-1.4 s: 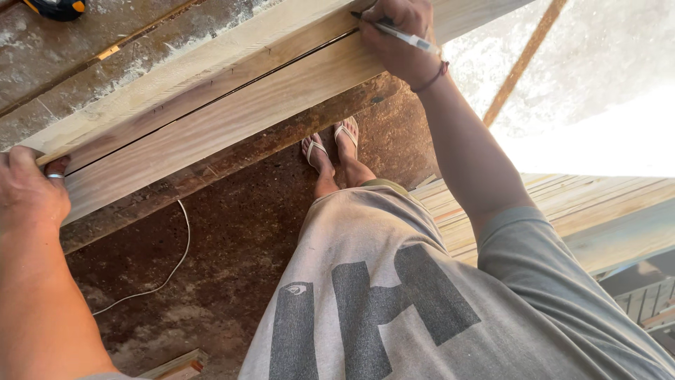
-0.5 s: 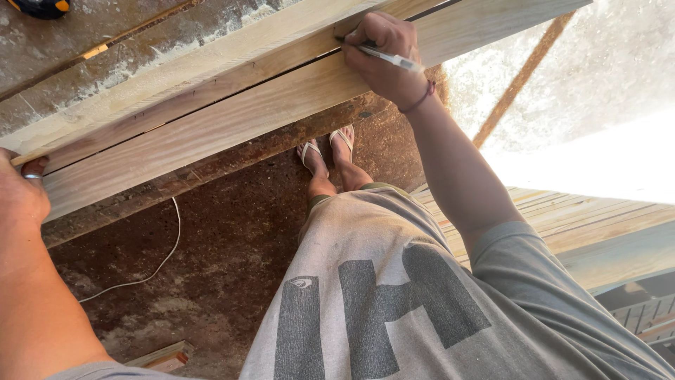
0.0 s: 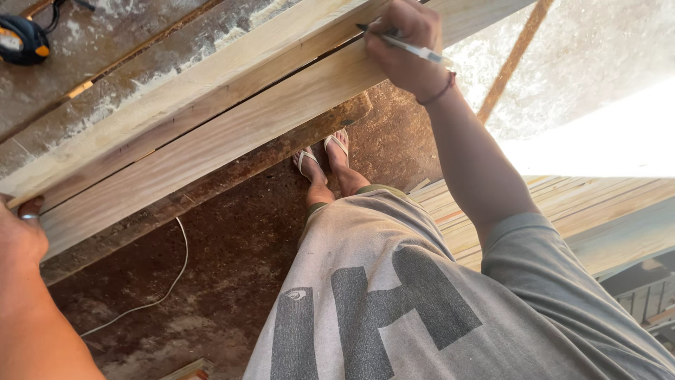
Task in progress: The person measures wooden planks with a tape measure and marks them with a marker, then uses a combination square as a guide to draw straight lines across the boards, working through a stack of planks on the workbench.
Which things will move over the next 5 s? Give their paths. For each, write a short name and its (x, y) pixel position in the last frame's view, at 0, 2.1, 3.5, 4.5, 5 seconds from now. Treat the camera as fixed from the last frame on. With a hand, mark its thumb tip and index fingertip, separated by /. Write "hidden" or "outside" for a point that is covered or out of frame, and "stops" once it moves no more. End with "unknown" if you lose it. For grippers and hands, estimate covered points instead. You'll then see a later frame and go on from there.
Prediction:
white pen with black tip: (402, 44) (439, 11) hidden outside (403, 60)
long wooden template with curved bump: (185, 93) (171, 90) (168, 85) (174, 80) (146, 84)
left hand: (30, 184)/(13, 187) (23, 191)/outside (22, 190)/outside (25, 189)/outside (51, 162)/(8, 154)
right hand: (373, 32)/(382, 30) (407, 2)/outside unknown

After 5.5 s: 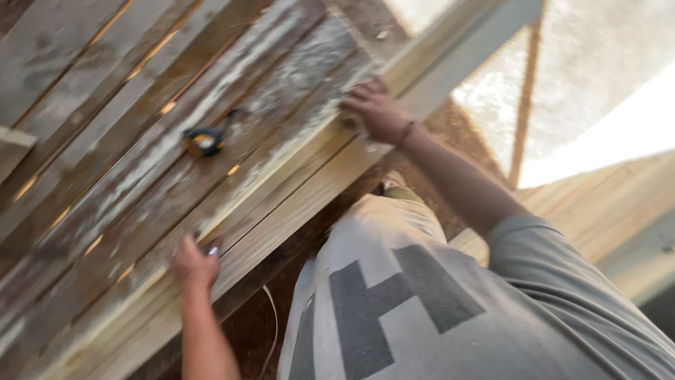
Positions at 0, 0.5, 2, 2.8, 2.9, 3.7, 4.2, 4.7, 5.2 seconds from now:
white pen with black tip: (364, 127) (344, 70) (121, 296) (40, 222) (44, 244) outside outside outside (179, 363)
long wooden template with curved bump: (248, 198) (228, 173) outside stops
left hand: (222, 237)/(194, 232) (212, 199)/(184, 181) outside outside outside outside outside outside outside
right hand: (347, 125)/(337, 106) (331, 79)/(327, 59) (112, 307)/(91, 299) (41, 228)/(16, 220) (41, 249)/(17, 243) outside outside outside (167, 368)/(178, 345)

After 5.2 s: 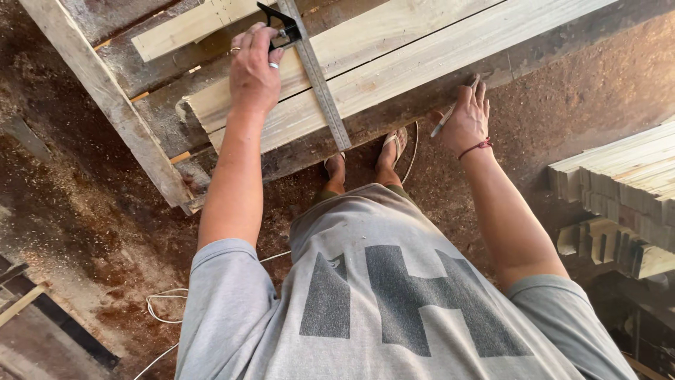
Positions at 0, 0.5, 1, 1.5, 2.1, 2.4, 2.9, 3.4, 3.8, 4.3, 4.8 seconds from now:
white pen with black tip: (452, 109) (453, 105) (454, 105) (455, 103) (455, 100) (456, 97) stops
combination square with black head: (312, 68) (318, 64) (320, 57) (320, 59) (319, 57) (318, 53) (319, 49) (321, 46) (322, 45) stops
left hand: (283, 44)/(275, 29) (288, 40)/(284, 24) (288, 40)/(282, 25) (288, 37)/(282, 22) (287, 32)/(283, 16) (288, 28)/(283, 12) (288, 25)/(284, 9) (288, 21)/(286, 5) stops

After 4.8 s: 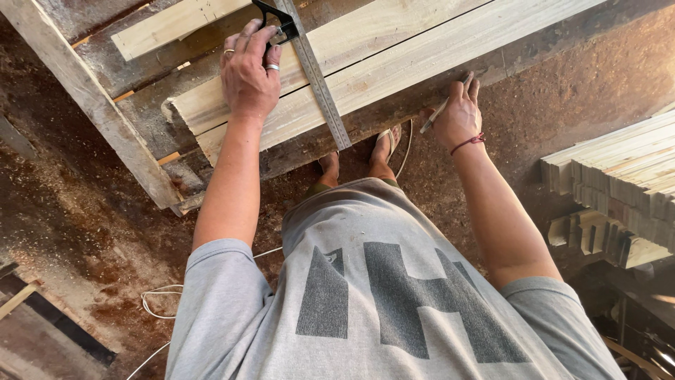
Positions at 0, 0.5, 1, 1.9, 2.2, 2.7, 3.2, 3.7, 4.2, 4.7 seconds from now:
white pen with black tip: (445, 103) (444, 103) (431, 94) (444, 95) (443, 99) (442, 102) (430, 134) (362, 103) (336, 64) (336, 73)
combination square with black head: (311, 69) (308, 59) (298, 57) (301, 55) (303, 55) (303, 58) (305, 59) (307, 66) stops
left hand: (277, 42)/(273, 26) (275, 46)/(273, 28) (266, 40)/(259, 19) (272, 38)/(266, 17) (273, 38)/(268, 19) (273, 36)/(266, 18) (275, 40)/(269, 19) (273, 44)/(267, 26) stops
right hand: (422, 112)/(452, 90) (425, 112)/(458, 84) (433, 98)/(444, 76) (414, 104)/(449, 76) (417, 108)/(450, 82) (415, 108)/(450, 83) (414, 121)/(429, 105) (346, 97)/(346, 87) (330, 65)/(321, 45) (331, 74)/(323, 55)

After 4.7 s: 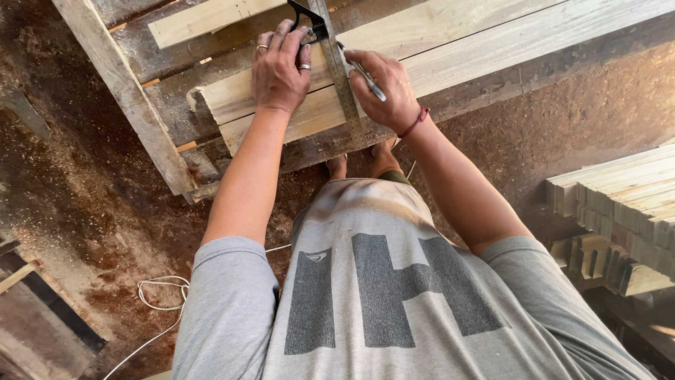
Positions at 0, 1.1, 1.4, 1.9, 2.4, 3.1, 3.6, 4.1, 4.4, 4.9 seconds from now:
white pen with black tip: (362, 73) (391, 23) (475, 57) (444, 78) (420, 70) (410, 103) outside (452, 63) (420, 99) (374, 98)
combination square with black head: (335, 62) (332, 66) (352, 58) (365, 47) (361, 47) (356, 50) (359, 47) (317, 61) (314, 64) (322, 61)
left hand: (308, 41)/(302, 25) (302, 42)/(299, 27) (321, 34)/(319, 15) (335, 14)/outside (330, 16)/outside (325, 24)/(320, 9) (326, 22)/(322, 7) (284, 32)/(283, 17) (276, 38)/(274, 19) (290, 35)/(285, 17)
right hand: (357, 73)/(350, 55) (373, 17)/(366, 10) (467, 45)/(457, 31) (438, 71)/(425, 55) (413, 65)/(412, 50) (402, 98)/(399, 94) outside/(384, 9) (442, 56)/(437, 44) (409, 86)/(404, 82) (363, 98)/(359, 82)

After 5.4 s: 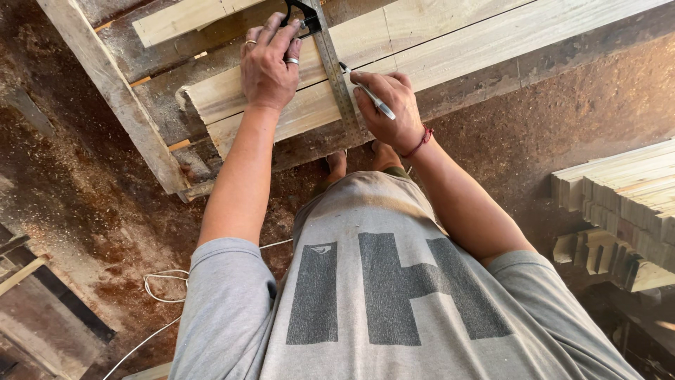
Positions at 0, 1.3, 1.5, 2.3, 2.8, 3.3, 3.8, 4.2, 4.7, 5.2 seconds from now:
white pen with black tip: (367, 92) (374, 106) (401, 110) (434, 70) (429, 74) (425, 75) (429, 82) (431, 87) (463, 89) (485, 81)
combination square with black head: (332, 63) (328, 62) (329, 62) (380, 43) (382, 43) (382, 42) (379, 44) (380, 45) (381, 39) (416, 30)
left hand: (299, 39)/(296, 22) (297, 38)/(295, 25) (301, 34)/(299, 21) (349, 19)/outside (352, 17)/(351, 0) (353, 19)/(350, 1) (352, 20)/(351, 3) (354, 20)/(353, 3) (355, 17)/(355, 1) (391, 2)/outside
right hand: (358, 90)/(354, 78) (365, 106)/(361, 97) (390, 106)/(387, 96) (424, 71)/(419, 55) (419, 74)/(416, 57) (418, 77)/(413, 60) (421, 80)/(417, 72) (424, 86)/(419, 77) (454, 82)/(447, 73) (475, 77)/(474, 60)

